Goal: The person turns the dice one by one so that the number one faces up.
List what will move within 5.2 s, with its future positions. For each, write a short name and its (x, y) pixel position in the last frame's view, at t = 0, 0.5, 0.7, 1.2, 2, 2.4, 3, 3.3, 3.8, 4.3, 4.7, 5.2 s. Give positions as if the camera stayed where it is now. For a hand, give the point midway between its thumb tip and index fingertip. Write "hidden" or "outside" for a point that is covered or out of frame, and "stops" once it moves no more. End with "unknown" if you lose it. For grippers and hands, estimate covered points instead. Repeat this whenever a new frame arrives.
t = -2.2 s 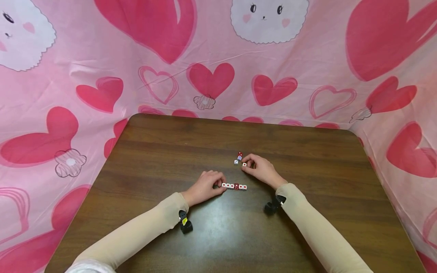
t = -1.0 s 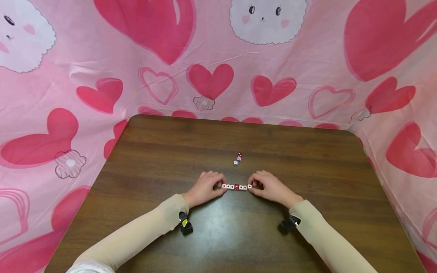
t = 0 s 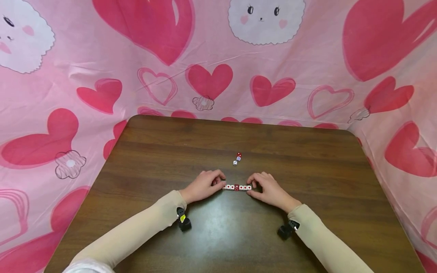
left hand: (226, 183) (225, 172) (228, 167) (236, 163) (234, 166) (235, 167) (235, 167) (234, 168) (233, 169) stops

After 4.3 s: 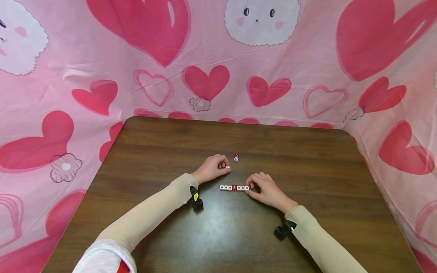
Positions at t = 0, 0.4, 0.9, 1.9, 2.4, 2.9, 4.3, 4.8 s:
white die: (227, 168) (227, 167) (226, 168) (217, 183) stops
left hand: (230, 170) (230, 169) (228, 171) (218, 187) stops
right hand: (247, 192) (247, 192) (247, 192) (247, 192) (246, 192) (245, 192) (237, 162) (237, 162)

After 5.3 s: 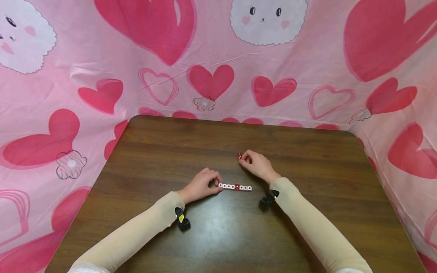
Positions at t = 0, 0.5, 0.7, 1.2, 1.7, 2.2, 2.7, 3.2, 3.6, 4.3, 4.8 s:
white die: (240, 160) (241, 160) (242, 162) (240, 161) (242, 162) (244, 162) (244, 162) (244, 162) (244, 162) (254, 180) (255, 189)
right hand: (242, 162) (241, 164) (241, 164) (241, 165) (241, 164) (241, 165) (241, 165) (241, 165) (245, 165) (256, 184) (255, 193)

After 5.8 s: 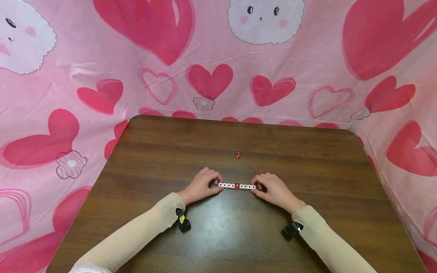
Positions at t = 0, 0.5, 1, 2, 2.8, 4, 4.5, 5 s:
left hand: (222, 189) (222, 186) (224, 164) (239, 158) (237, 160) (239, 162) (237, 164) (235, 164)

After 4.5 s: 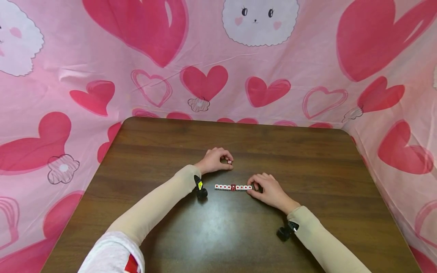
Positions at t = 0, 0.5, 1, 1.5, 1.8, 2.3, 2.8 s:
red die: (230, 162) (229, 161) (228, 162) (227, 164) (221, 168) (213, 175) (211, 187)
left hand: (233, 165) (231, 165) (230, 165) (229, 167) (222, 171) (214, 180) (211, 190)

